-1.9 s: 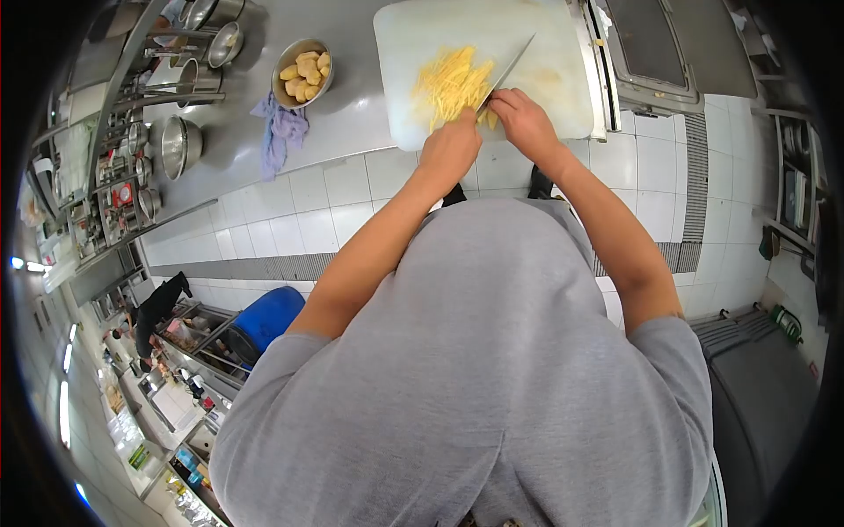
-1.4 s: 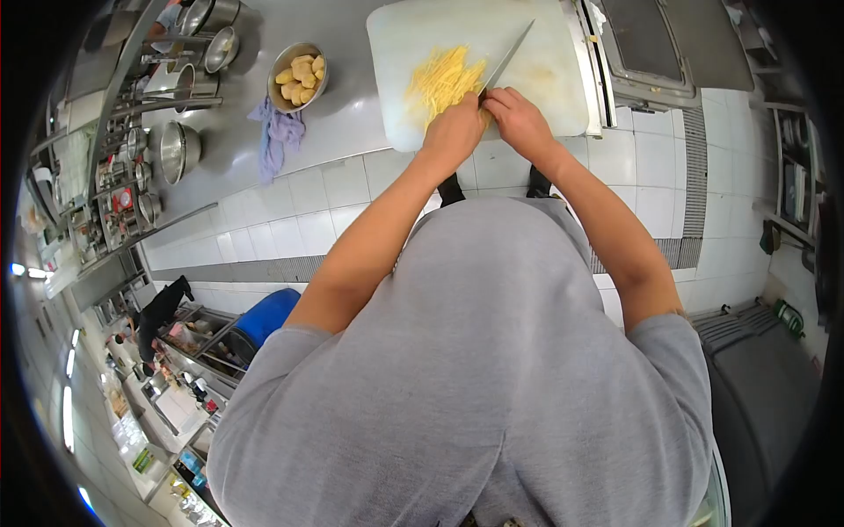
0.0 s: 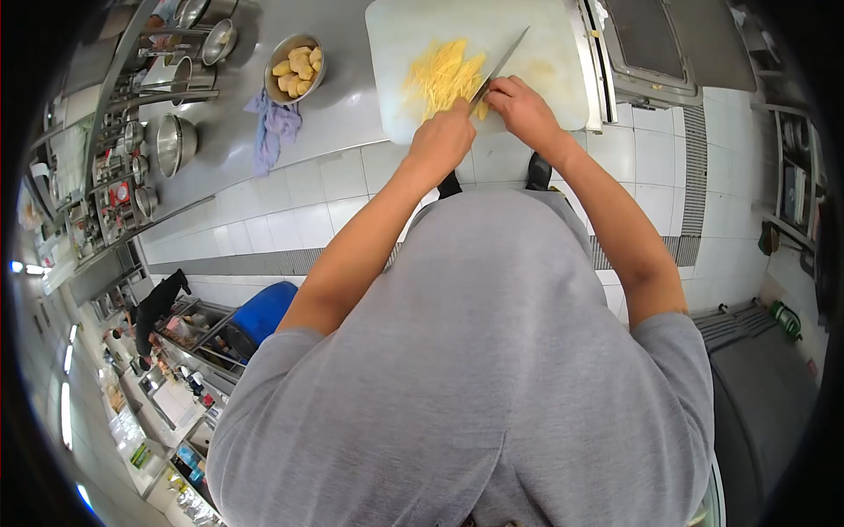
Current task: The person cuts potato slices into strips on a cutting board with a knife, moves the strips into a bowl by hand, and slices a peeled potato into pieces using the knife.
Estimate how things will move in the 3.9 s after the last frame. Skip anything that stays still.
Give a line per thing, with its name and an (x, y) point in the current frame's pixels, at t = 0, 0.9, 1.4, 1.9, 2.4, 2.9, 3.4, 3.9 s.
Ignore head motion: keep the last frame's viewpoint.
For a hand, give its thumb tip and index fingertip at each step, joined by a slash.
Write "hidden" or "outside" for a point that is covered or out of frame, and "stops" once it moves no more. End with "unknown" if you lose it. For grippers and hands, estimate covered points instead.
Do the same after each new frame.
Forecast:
kitchen knife with yellow handle: (484, 90) (487, 88) (493, 82) (492, 85) (486, 95) (494, 85) (502, 76) (491, 85)
left hand: (479, 110)/(468, 101) (479, 113)/(467, 106) (486, 98)/(475, 92) (488, 104)/(477, 98) (476, 122)/(466, 116) (486, 104)/(474, 100) (495, 91)/(483, 84) (487, 98)/(476, 94)

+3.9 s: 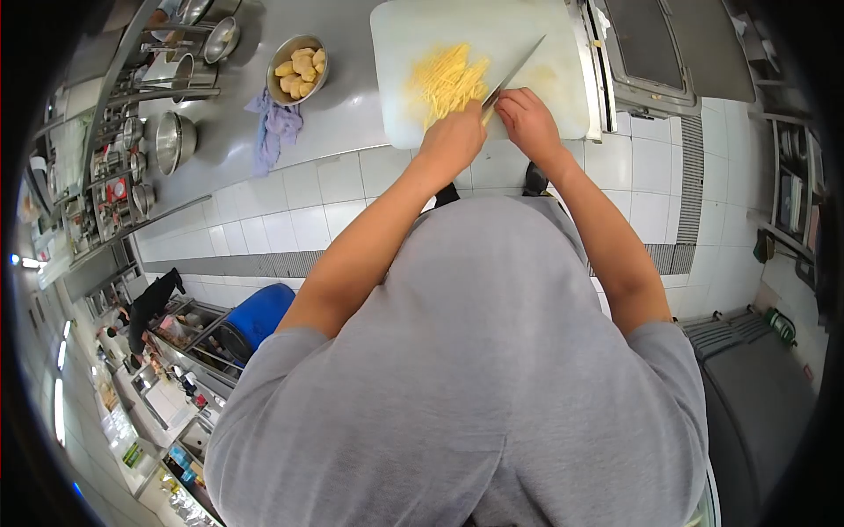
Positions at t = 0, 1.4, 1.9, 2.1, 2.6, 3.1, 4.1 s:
kitchen knife with yellow handle: (496, 94) (491, 105) (473, 76) (473, 131) (420, 101) (340, 100) (343, 122)
pile of potato strips: (447, 82) (447, 82) (447, 82) (447, 82) (426, 72) (389, 86) (395, 77)
left hand: (491, 106)/(481, 101) (479, 133)/(470, 126) (466, 97)/(452, 95) (468, 146)/(456, 137) (422, 107)/(414, 100) (344, 106)/(334, 112) (352, 122)/(342, 81)
right hand: (485, 98)/(484, 93) (488, 99)/(488, 94) (489, 105)/(481, 94) (542, 98)/(534, 84) (492, 97)/(484, 89) (400, 128)/(388, 116) (427, 100)/(386, 52)

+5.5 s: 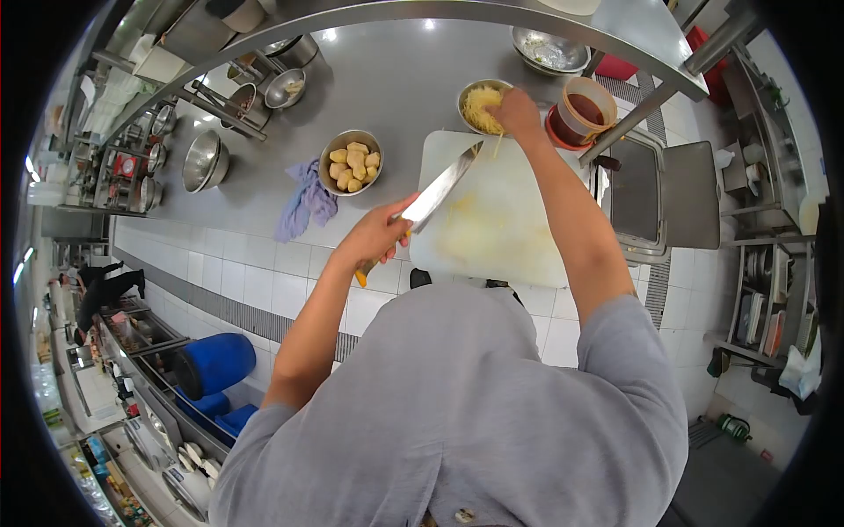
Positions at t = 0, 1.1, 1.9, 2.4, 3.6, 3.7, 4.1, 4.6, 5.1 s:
kitchen knife with yellow handle: (422, 208) (407, 201) (403, 224) (423, 246) (447, 138) (449, 125) (444, 123) (444, 95) (434, 108)
small bunch of potato strips: (462, 204) (462, 204) (462, 204) (459, 209) (479, 101) hidden hidden hidden hidden
left hand: (421, 216)/(431, 184) (403, 216)/(415, 181) (399, 234)/(424, 204) (423, 248)/(429, 218) (451, 137)/(464, 109) (455, 114)/(477, 82) (453, 119)/(461, 104) (431, 108)/(435, 79) (413, 117)/(418, 86)
right hand: (477, 95)/(495, 87) (502, 131)/(500, 119) (506, 223)/(507, 178) (464, 203)/(462, 195) (480, 97)/(477, 79) (492, 108)/(484, 88) (472, 120)/(446, 70) (477, 110)/(469, 54) (473, 116)/(450, 73)

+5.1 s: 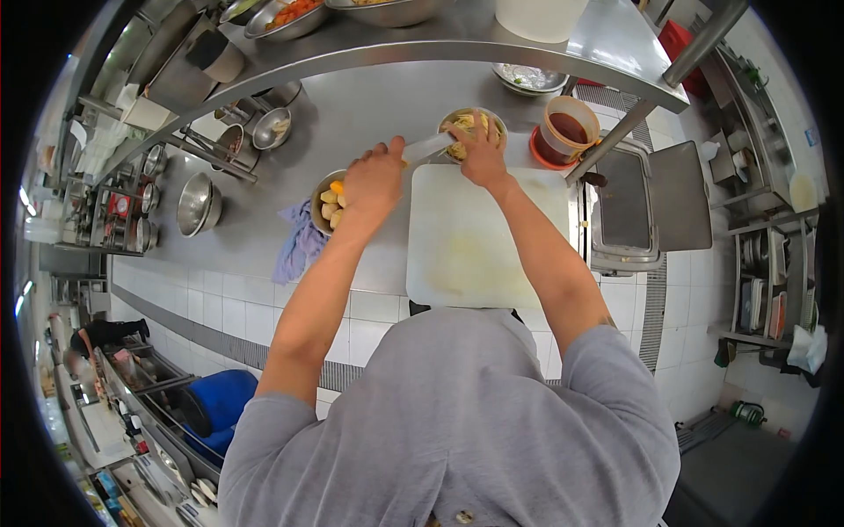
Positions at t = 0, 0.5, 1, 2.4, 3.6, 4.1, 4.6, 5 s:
kitchen knife with yellow handle: (418, 150) (377, 201) (370, 282) (341, 302) (340, 302) (358, 264) (383, 247) (396, 270)
left hand: (398, 161)/(401, 129) (374, 221)/(369, 195) (375, 287)/(372, 263) (343, 312)/(337, 292) (339, 303)/(339, 282) (356, 265)/(359, 242) (378, 256)/(382, 223) (407, 275)/(405, 245)
right hand: (458, 150)/(432, 109) (445, 131)/(442, 113) (435, 122)/(439, 123) (415, 131)/(402, 106) (373, 210)/(375, 199) (379, 185)/(378, 184) (459, 128)/(464, 122) (514, 137)/(503, 101)

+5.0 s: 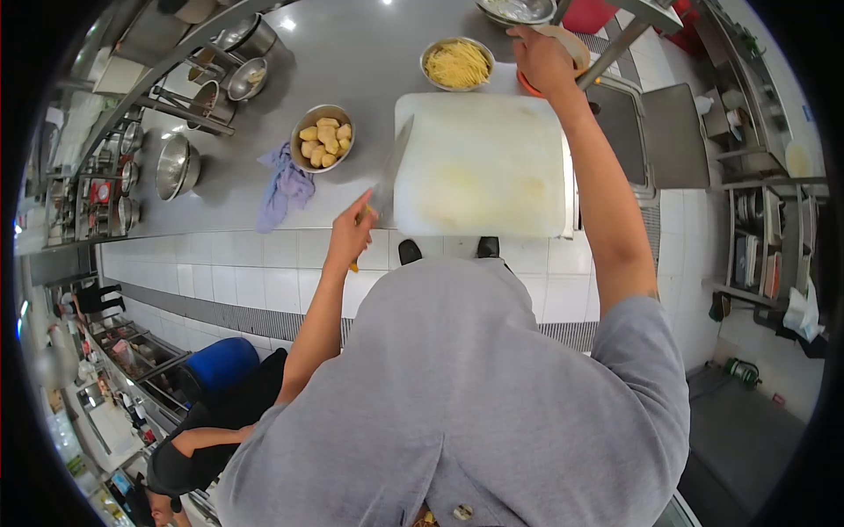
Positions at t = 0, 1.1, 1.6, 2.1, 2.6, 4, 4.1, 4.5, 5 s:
kitchen knife with yellow handle: (381, 190) (425, 192) (408, 225) (375, 214) (249, 226) (256, 253) (257, 247) (265, 263) (268, 260)
left hand: (393, 194)/(389, 164) (434, 195)/(442, 158) (411, 233)/(414, 193) (377, 213)/(386, 179) (253, 212)/(250, 200) (263, 253)/(260, 244) (268, 251)/(264, 241) (274, 265)/(269, 255) (280, 260)/(274, 248)
right hand: (501, 52)/(488, 19) (603, 140)/(605, 119) (621, 205)/(636, 206) (575, 133)/(570, 136) (342, 218)/(339, 210) (225, 305)/(191, 289) (226, 414)/(186, 405) (274, 327)/(247, 306) (331, 168)/(319, 165)

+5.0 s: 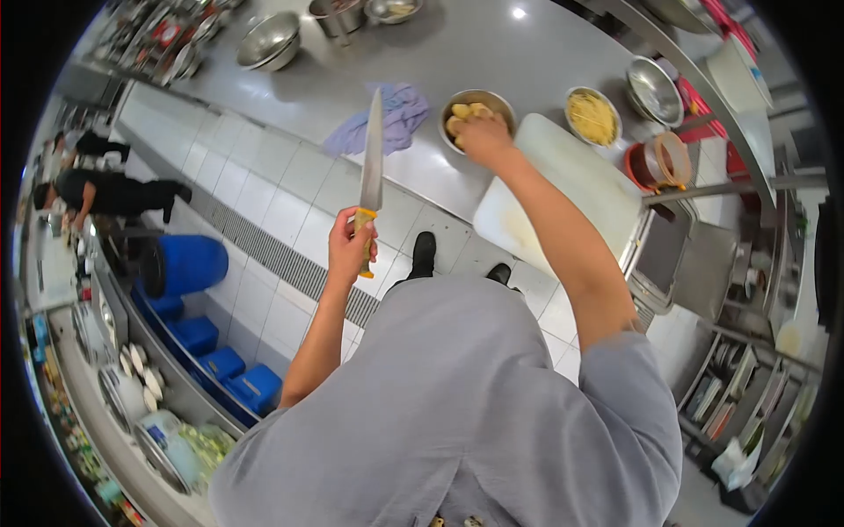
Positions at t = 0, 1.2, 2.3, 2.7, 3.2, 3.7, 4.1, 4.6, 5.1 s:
kitchen knife with yellow handle: (371, 187) (601, 155) (588, 148) (599, 147) (559, 182) (551, 208) (588, 226) (636, 217) (637, 229)
peeled potato piece: hidden (586, 217) (585, 212) (586, 214) (574, 217) (563, 216) (541, 221) stops
left hand: (388, 195)/(381, 179) (605, 163)/(615, 151) (599, 154)/(599, 131) (617, 153)/(616, 131) (559, 193)/(567, 163) (554, 220)/(557, 189) (602, 229)/(590, 202) (644, 228)/(636, 193) (643, 245)/(635, 205)
right hand: (461, 137)/(448, 128) (604, 206)/(611, 202) (601, 207)/(611, 202) (601, 209)/(611, 204) (589, 207)/(599, 205) (585, 207)/(591, 203) (597, 173)/(602, 153) (649, 155)/(648, 133) (630, 151)/(635, 146)

